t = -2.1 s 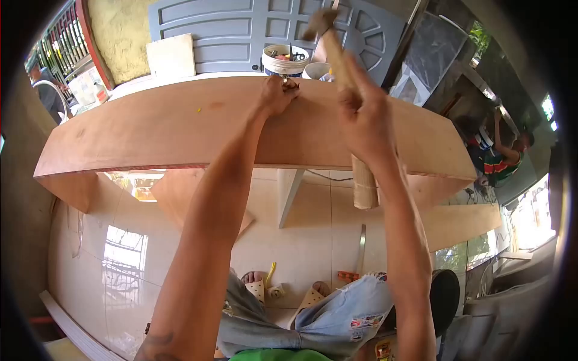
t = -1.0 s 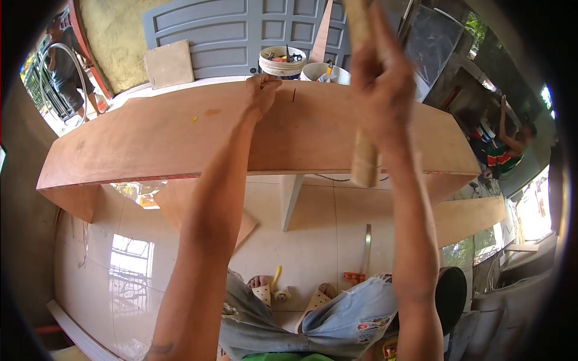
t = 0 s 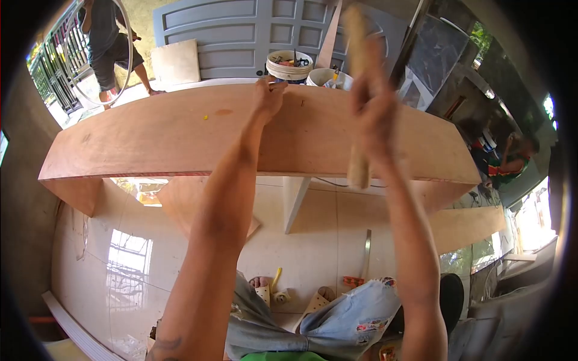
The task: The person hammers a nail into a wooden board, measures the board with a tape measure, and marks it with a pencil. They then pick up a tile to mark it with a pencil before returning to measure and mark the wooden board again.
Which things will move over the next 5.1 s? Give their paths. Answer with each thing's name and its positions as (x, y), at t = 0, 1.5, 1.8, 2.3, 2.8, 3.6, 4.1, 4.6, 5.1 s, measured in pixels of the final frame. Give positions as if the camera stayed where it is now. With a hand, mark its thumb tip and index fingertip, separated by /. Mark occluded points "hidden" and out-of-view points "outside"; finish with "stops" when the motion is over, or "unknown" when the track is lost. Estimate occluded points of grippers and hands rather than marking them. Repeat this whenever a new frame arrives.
claw hammer with wooden handle: (361, 81) (342, 124) (358, 88) (403, 242) (386, 333) hidden hidden hidden hidden
tape measure with yellow strap: (282, 298) (282, 298) (282, 298) (282, 298) (282, 298) (282, 298) (282, 298) (278, 294) (268, 289)
left hand: (283, 84)/(274, 79) (283, 85)/(271, 77) (277, 87)/(271, 77) (311, 109)/(306, 97) (321, 254)/(326, 245) (253, 292)/(253, 286) (226, 300)/(225, 291) (285, 301)/(287, 297) (287, 290)/(284, 285)
right hand: (356, 73)/(360, 43) (336, 117)/(336, 98) (360, 88)/(363, 60) (395, 265)/(398, 246) (384, 329)/(387, 326) unknown

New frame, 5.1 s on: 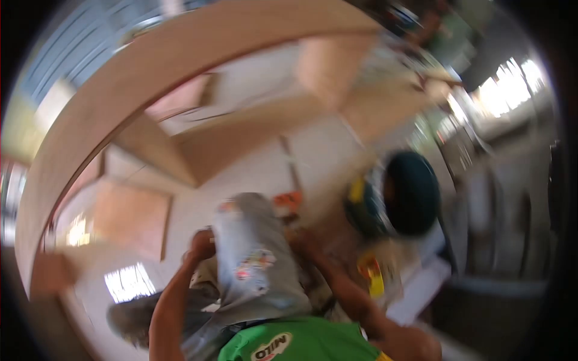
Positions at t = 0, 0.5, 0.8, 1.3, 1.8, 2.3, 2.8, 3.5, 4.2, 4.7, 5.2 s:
tape measure with yellow strap: (192, 256) (140, 261) (155, 301) (114, 307) (102, 294) (105, 297) (104, 276) (67, 232) (69, 213) (68, 199) (70, 196)
left hand: (217, 246)/(213, 243) (150, 274)/(147, 265) (172, 312)/(154, 281) (134, 316)/(120, 299) (116, 301)/(105, 290) (107, 296)/(110, 296) (108, 275)/(110, 276) (73, 231)/(72, 234) (76, 209)/(74, 209) (74, 195)/(74, 197) (75, 192)/(75, 196)
right hand: (293, 239)/(300, 235) (316, 222)/(317, 221) (253, 214)/(254, 205) (123, 308)/(122, 290) (109, 289)/(116, 283) (125, 234)/(135, 228) (135, 220)/(139, 225) (339, 44)/(330, 52) (334, 40)/(333, 43) stops

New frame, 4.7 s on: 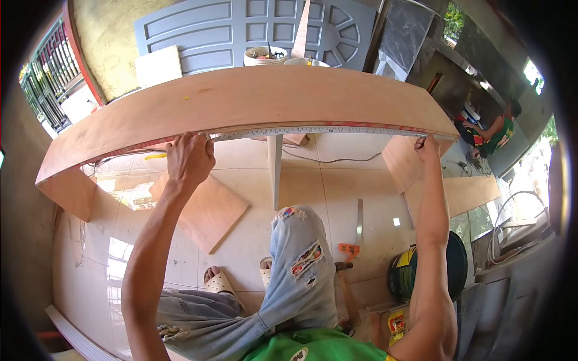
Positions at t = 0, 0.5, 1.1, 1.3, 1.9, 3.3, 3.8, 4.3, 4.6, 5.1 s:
tape measure with yellow strap: (201, 142) (203, 141) (204, 140) (204, 139) (204, 139) (205, 146) (204, 140) (205, 140) (195, 154) (197, 229)
left hand: (209, 142)/(203, 145) (211, 142)/(204, 145) (212, 140)/(205, 143) (212, 141)/(206, 143) (212, 140)/(206, 142) (212, 147)/(206, 148) (212, 140)/(204, 145) (213, 141)/(207, 143) (206, 156)/(200, 156) (202, 230)/(198, 231)
right hand: (427, 132)/(425, 135) (426, 133)/(424, 135) (424, 134)/(423, 137) (423, 133)/(421, 136) (422, 133)/(417, 133) (421, 135)/(419, 138) (421, 135)/(419, 137) (420, 134)/(418, 137) (411, 142)/(409, 144) (355, 218)/(353, 224)

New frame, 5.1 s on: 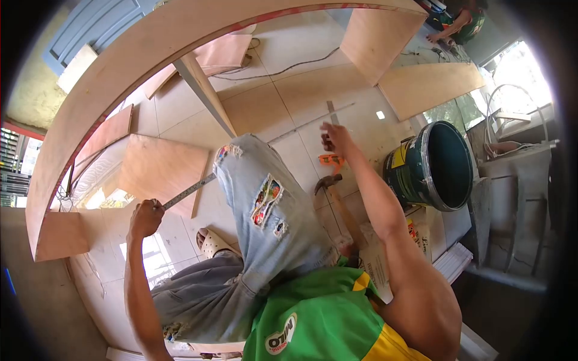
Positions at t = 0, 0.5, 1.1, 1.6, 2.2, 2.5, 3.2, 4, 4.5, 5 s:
claw hammer with wooden handle: (343, 212) (344, 211) (265, 114) (248, 110) (248, 103) (242, 111) (322, 162) hidden hidden hidden
tape measure with yellow strap: (155, 208) (123, 195) (105, 134) (106, 132) (106, 130) (107, 130) (101, 157) (126, 266) (131, 265) (103, 282)
left hand: (160, 207)/(158, 209) (134, 188)/(133, 192) (108, 135)/(110, 136) (109, 133)/(111, 137) (110, 132)/(111, 133) (111, 133)/(112, 136) (102, 158)/(104, 163) (128, 263)/(129, 264) (133, 263)/(133, 263) (106, 278)/(107, 276)
right hand: (324, 125)/(324, 132) (332, 192)/(336, 186) (291, 67)/(280, 72) (265, 65)/(258, 72) (261, 58)/(252, 66) (248, 70)/(240, 77) (314, 141)/(317, 144) (287, 189)/(290, 178) (297, 119)/(293, 123) (261, 78)/(255, 82)

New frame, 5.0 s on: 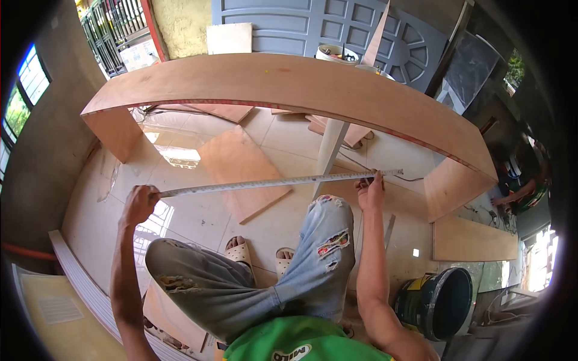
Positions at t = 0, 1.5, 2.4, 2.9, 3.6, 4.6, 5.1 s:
tape measure with yellow strap: (151, 196) (140, 153) (143, 121) (128, 116) (135, 110) (134, 106) (135, 105)
left hand: (158, 196)/(158, 195) (144, 154)/(141, 154) (141, 126)/(141, 124) (132, 117)/(133, 115) (139, 110)/(139, 104) stops
right hand: (377, 171)/(372, 170) (269, 180)/(265, 182) (309, 168)/(305, 173) (308, 115)/(303, 119) (334, 127)/(335, 127) (324, 120)/(316, 119) (315, 127)/(308, 127)

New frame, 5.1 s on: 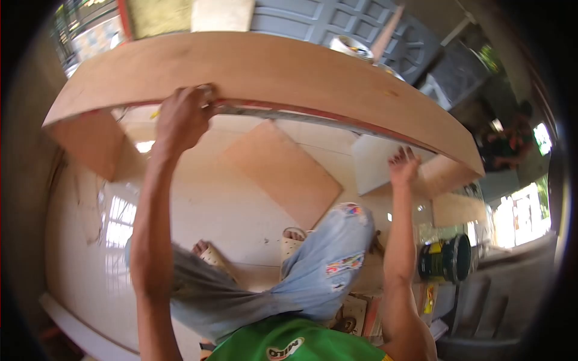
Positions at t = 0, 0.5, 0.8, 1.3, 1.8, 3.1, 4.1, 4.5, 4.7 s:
tape measure with yellow strap: (204, 99) (208, 101) (209, 105) (225, 110) hidden (216, 145) (204, 138) (188, 137) (205, 161)
red-orange pencil: hidden hidden hidden hidden hidden (277, 347) outside hidden hidden
small rectangular plywood piece: (272, 341) (272, 341) (272, 341) (272, 341) (272, 341) (272, 341) (284, 338) (281, 340) (282, 343)
left hand: (213, 104)/(211, 97) (204, 106)/(209, 103) (206, 105)/(208, 107) (207, 106)/(206, 106) (217, 151)/(229, 142) (228, 145)/(225, 138) (212, 139)/(211, 133) (202, 143)/(194, 142) (211, 165)/(208, 164)

